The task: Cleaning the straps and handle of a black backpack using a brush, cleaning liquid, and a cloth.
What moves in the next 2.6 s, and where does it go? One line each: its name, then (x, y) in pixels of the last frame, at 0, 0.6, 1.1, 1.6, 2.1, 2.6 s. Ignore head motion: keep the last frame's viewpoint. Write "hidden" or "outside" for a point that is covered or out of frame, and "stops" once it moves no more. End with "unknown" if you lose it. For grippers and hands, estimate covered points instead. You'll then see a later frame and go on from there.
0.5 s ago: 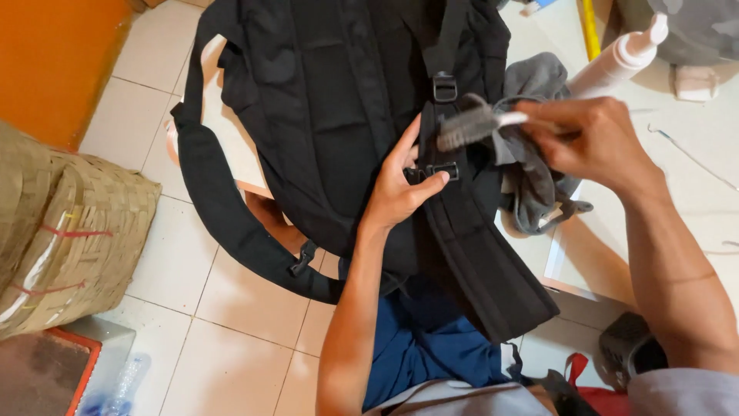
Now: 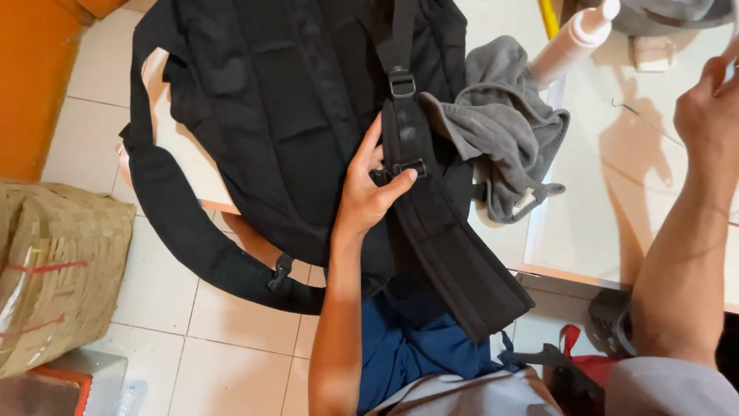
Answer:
white-handled cleaning brush: (542, 113) (684, 113) (684, 113) hidden hidden hidden
gray cloth: (506, 125) (506, 125) (488, 107) (504, 105) (515, 97) (531, 96)
black backpack: (312, 121) (312, 116) (311, 127) (315, 134) (322, 130) (327, 124)

